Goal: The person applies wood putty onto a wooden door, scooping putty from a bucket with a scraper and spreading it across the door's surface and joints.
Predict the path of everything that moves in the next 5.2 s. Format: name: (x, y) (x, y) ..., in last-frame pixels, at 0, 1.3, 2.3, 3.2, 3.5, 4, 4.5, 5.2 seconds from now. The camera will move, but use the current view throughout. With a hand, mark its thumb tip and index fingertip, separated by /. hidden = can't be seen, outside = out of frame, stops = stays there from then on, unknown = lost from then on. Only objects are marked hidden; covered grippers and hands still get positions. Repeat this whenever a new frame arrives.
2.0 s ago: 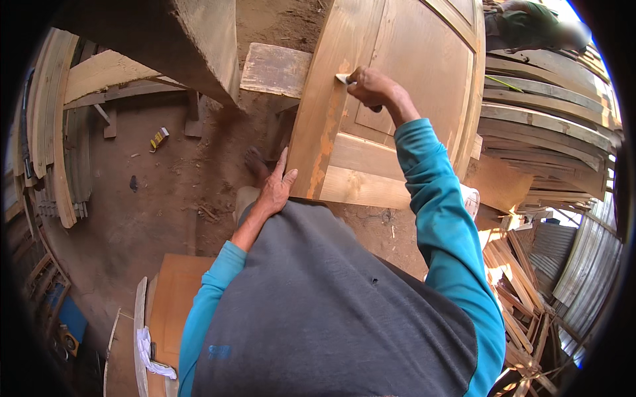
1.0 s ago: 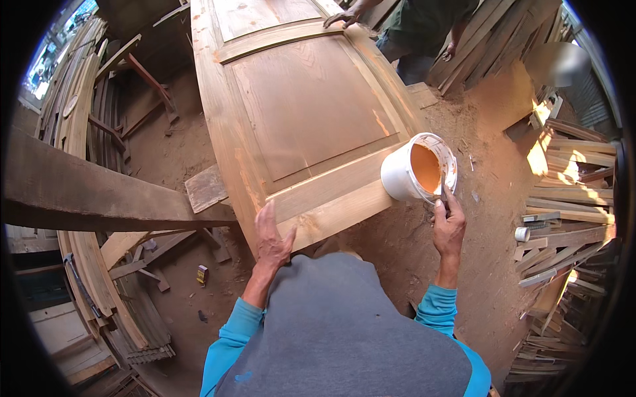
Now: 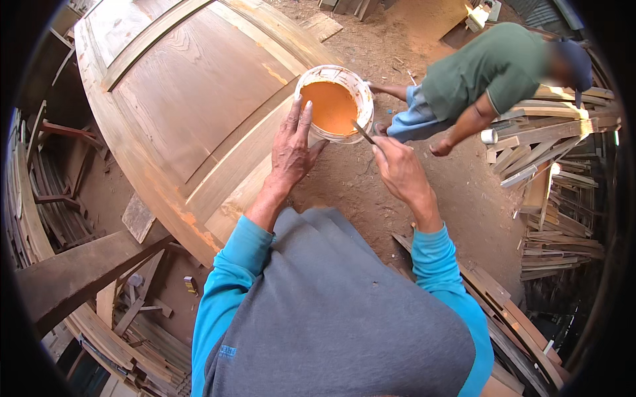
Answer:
metal putty scraper with dark handle: (366, 135) (353, 99) (341, 116) (341, 105) (354, 125) (369, 115) (386, 153) (351, 136)
left hand: (325, 143)/(311, 103) (308, 138)/(287, 97) (224, 242)/(203, 235) (188, 206)/(167, 200) (181, 179)/(160, 174) (154, 160)/(142, 155) (140, 136)/(125, 125) (124, 145)/(116, 147)
right hand: (375, 151)/(374, 141) (363, 108)/(366, 105) (341, 109)/(346, 110) (352, 109)/(353, 106) (354, 120)/(357, 120) (371, 117)/(377, 128) (383, 137)/(383, 152) (351, 114)/(346, 126)

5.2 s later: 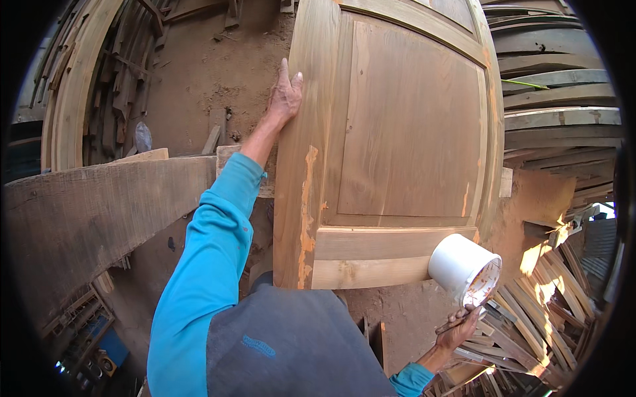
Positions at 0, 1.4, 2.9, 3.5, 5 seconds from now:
metal putty scraper with dark handle: (465, 317) (335, 116) (333, 82) (330, 142) (377, 144)
left hand: (302, 76)/(285, 60) (295, 121)/(292, 121) (293, 120)/(292, 119) (293, 117)/(293, 125) (252, 131)/(241, 130)
right hand: (480, 309)/(468, 306) (358, 126)/(339, 116) (344, 90)/(344, 90) (329, 155)/(339, 156) (389, 156)/(379, 139)

